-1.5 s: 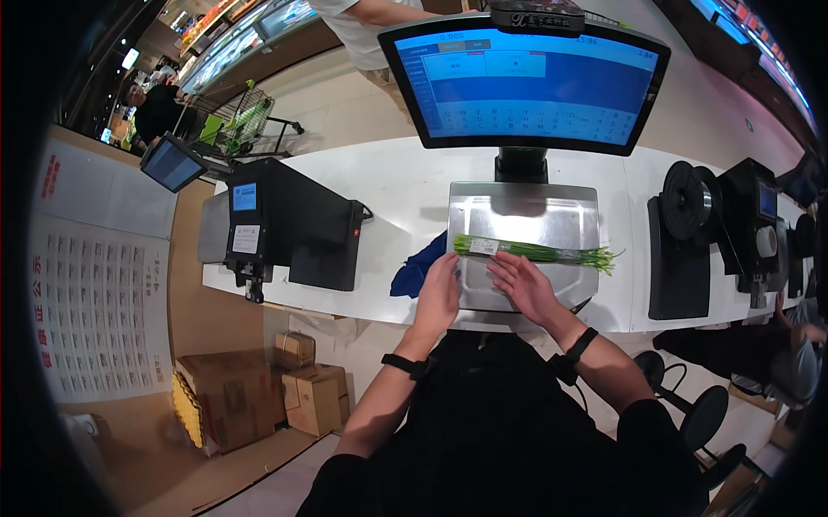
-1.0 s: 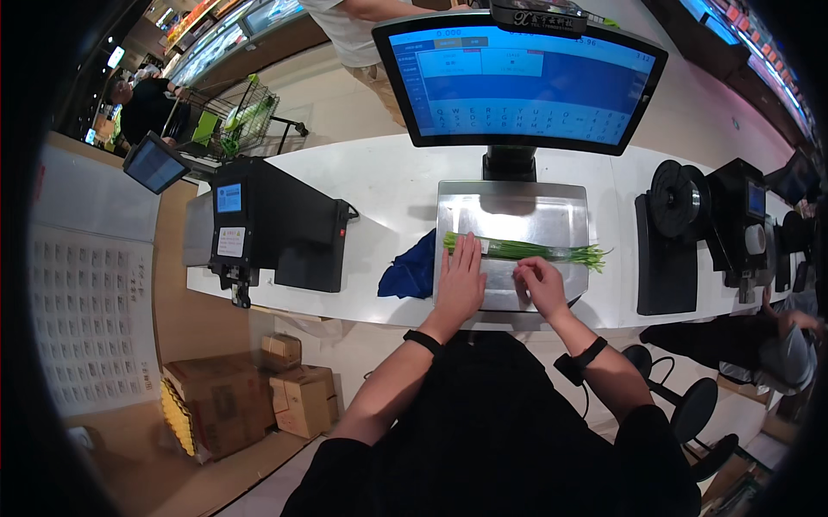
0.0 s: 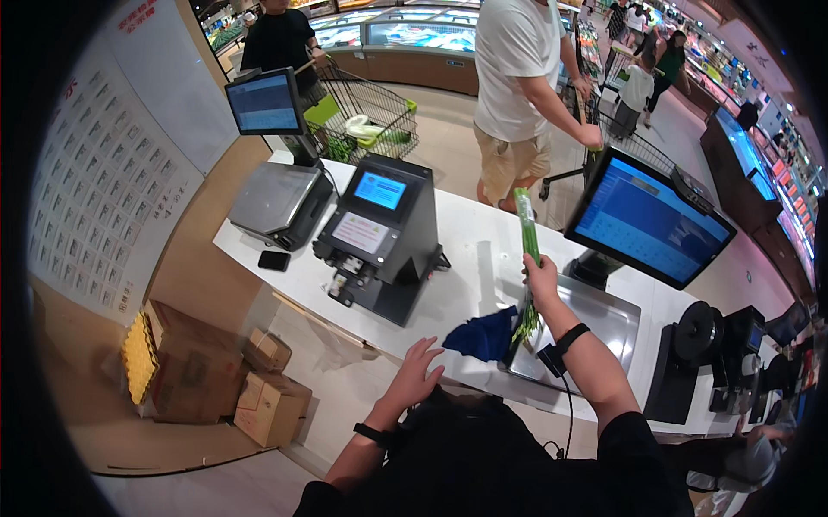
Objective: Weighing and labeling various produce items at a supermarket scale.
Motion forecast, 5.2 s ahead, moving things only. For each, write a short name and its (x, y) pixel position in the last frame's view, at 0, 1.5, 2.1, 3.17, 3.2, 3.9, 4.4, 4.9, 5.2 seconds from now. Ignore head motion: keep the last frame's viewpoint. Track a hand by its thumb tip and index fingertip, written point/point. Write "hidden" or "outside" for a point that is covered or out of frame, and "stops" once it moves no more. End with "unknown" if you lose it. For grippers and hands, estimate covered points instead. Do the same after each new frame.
bunch of green garlic stems: (532, 265) (579, 160) hidden hidden hidden hidden hidden hidden hidden
long napa cabbage: hidden (349, 90) (349, 90) (428, 122) (429, 124) (519, 256) (596, 344) (588, 338) (585, 344)
left hand: (442, 369)/(443, 350) (428, 352)/(431, 339) (485, 319)/(511, 316) (391, 362)/(400, 352) (392, 361)/(401, 352) (442, 322)/(453, 311) (513, 303)/(521, 305) (504, 299)/(501, 293) (495, 320)/(498, 315)
right hand: (524, 254)/(524, 261) (515, 250)/(542, 221) (514, 319)/(516, 288) (443, 162)/(467, 134) (444, 162)/(468, 135) (536, 323)/(559, 288) (617, 365)/(620, 336) (599, 366)/(609, 332) (594, 370)/(606, 337)

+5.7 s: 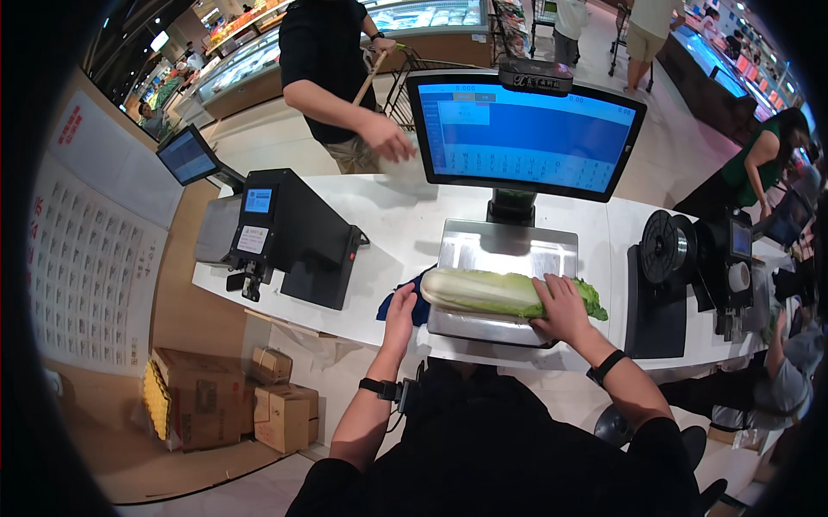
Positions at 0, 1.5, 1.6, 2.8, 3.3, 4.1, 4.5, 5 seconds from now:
long napa cabbage: (507, 293) (507, 295) (507, 295) (507, 295) (507, 295) (505, 296) (506, 300) (519, 305)
white price label: hidden hidden hidden (578, 352) (554, 299) hidden hidden hidden
left hand: (411, 294)/(415, 286) (369, 304)/(397, 310) (373, 304)/(401, 310) (458, 330)/(458, 321) (473, 326)/(474, 288) (473, 327)/(476, 291) (446, 326)/(443, 301) (445, 324)/(440, 301)
right hand: (536, 321)/(538, 280) (571, 263)/(579, 244) (584, 279)/(592, 262) (562, 352)/(566, 346) (554, 293)/(553, 276) (532, 318)/(530, 281) (531, 321)/(528, 283) (549, 331)/(547, 291)

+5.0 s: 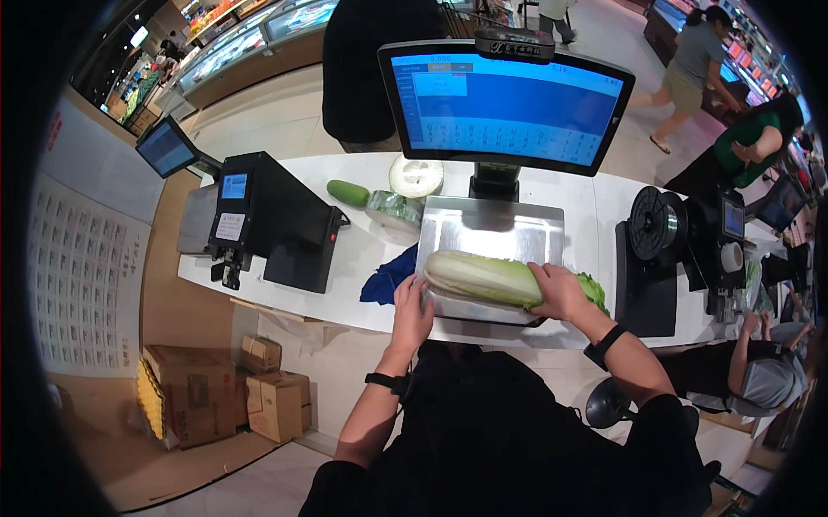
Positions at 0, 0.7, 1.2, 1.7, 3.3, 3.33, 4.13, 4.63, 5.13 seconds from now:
long napa cabbage: (505, 282) (593, 241) (588, 237) (578, 239) (578, 239) (578, 239) (578, 239) (578, 239) hidden
wrapped winter melon slice: (395, 212) (395, 212) (395, 212) (403, 216) (514, 262) (513, 262) (506, 250) stops
wrapped winter melon slice: (415, 177) (415, 177) (415, 177) (415, 177) (415, 177) (415, 177) (420, 176) (436, 188) (404, 209)
left hand: (429, 303)/(423, 279) (396, 322)/(389, 302) (381, 272)/(364, 270) (394, 198)/(395, 211) (474, 277)/(464, 254) (467, 280)/(460, 258) (357, 322)/(364, 314) (355, 318)/(364, 312) (361, 309)/(370, 305)
right hand: (536, 308)/(533, 267) (588, 258)/(610, 248) (582, 258)/(601, 246) (589, 307)/(611, 291) (539, 256)/(547, 242) (538, 256)/(549, 240) (417, 180)/(438, 165) (438, 165)/(462, 167) (412, 182)/(432, 187)

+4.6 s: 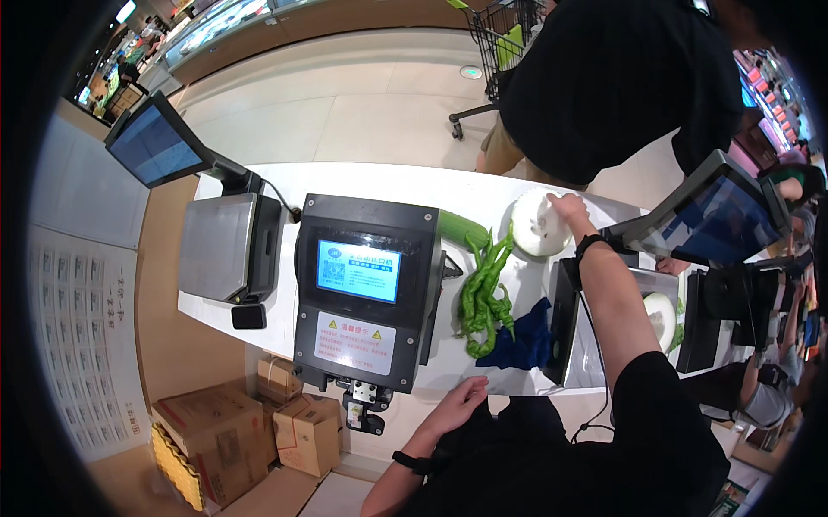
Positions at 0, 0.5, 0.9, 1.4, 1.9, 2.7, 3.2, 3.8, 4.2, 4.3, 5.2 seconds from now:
wrapped winter melon slice: (541, 222) (515, 250) (511, 257) (509, 272) (597, 316) (649, 325) (662, 332) stops
left hand: (484, 392)/(486, 379) (490, 382)/(492, 370) (489, 381)/(491, 372) (485, 385)/(486, 376) (546, 338)/(545, 316) (610, 332)/(596, 312) (527, 418)/(526, 404) (481, 427)/(484, 416) (443, 398)/(436, 393) (440, 386)/(424, 381) (434, 400)/(434, 403)
right hand: (546, 197)/(563, 199) (526, 218)/(540, 223) (523, 233)/(531, 228) (519, 264)/(536, 261) (637, 316)/(628, 310) (680, 316)/(684, 303) (681, 272)/(701, 239) (689, 278)/(713, 250) (610, 415)/(603, 412) (580, 434)/(570, 428) (556, 429)/(552, 418)

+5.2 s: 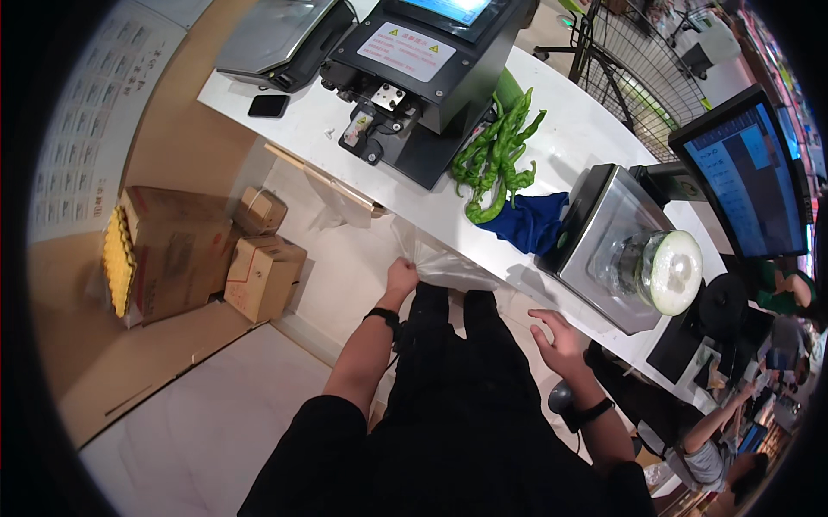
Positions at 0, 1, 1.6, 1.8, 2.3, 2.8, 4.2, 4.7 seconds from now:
clear plastic bag: (440, 262) (367, 298) (401, 321) (392, 322) (245, 276) (310, 264) (476, 250) (507, 249)
left hand: (412, 263)/(409, 267) (304, 318)/(314, 321) (375, 359)/(362, 366) (365, 352)/(348, 360) (218, 301)/(221, 302) (302, 305)/(303, 300) (419, 289)/(426, 272) (469, 226)/(488, 229)
right hand: (534, 329)/(534, 314) (455, 301)/(460, 309) (441, 311)/(447, 314) (438, 312)/(445, 318) (454, 316)/(456, 316) (431, 331)/(437, 327) (535, 288)/(520, 283) (503, 321)/(505, 280)

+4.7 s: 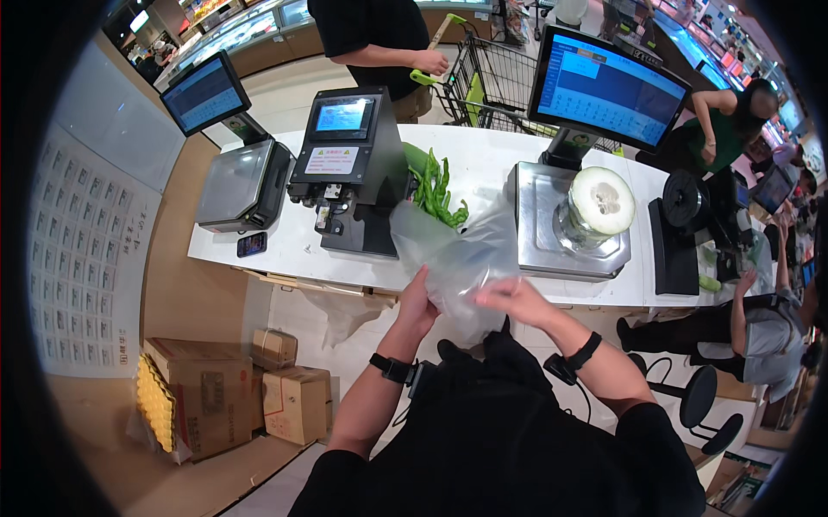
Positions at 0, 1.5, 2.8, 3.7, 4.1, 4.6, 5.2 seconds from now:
wrapped winter melon slice: (602, 202) (602, 202) (602, 202) (593, 204) (630, 215) (617, 214) (627, 195)
clear plastic bag: (459, 265) (516, 262) (507, 232) (542, 170) (565, 173) (593, 186) (610, 178)
left hand: (425, 264)/(443, 262) (472, 258)/(466, 254) (455, 204)/(458, 219) (540, 208)/(544, 204) (536, 197)/(524, 174) (569, 222)/(576, 203) (602, 212)/(596, 183)
right hand: (481, 312)/(471, 288) (540, 236)/(558, 245) (564, 237)/(560, 228) (602, 216)/(608, 201) (647, 221)/(631, 215) (631, 220)/(611, 219) (620, 217)/(615, 204)

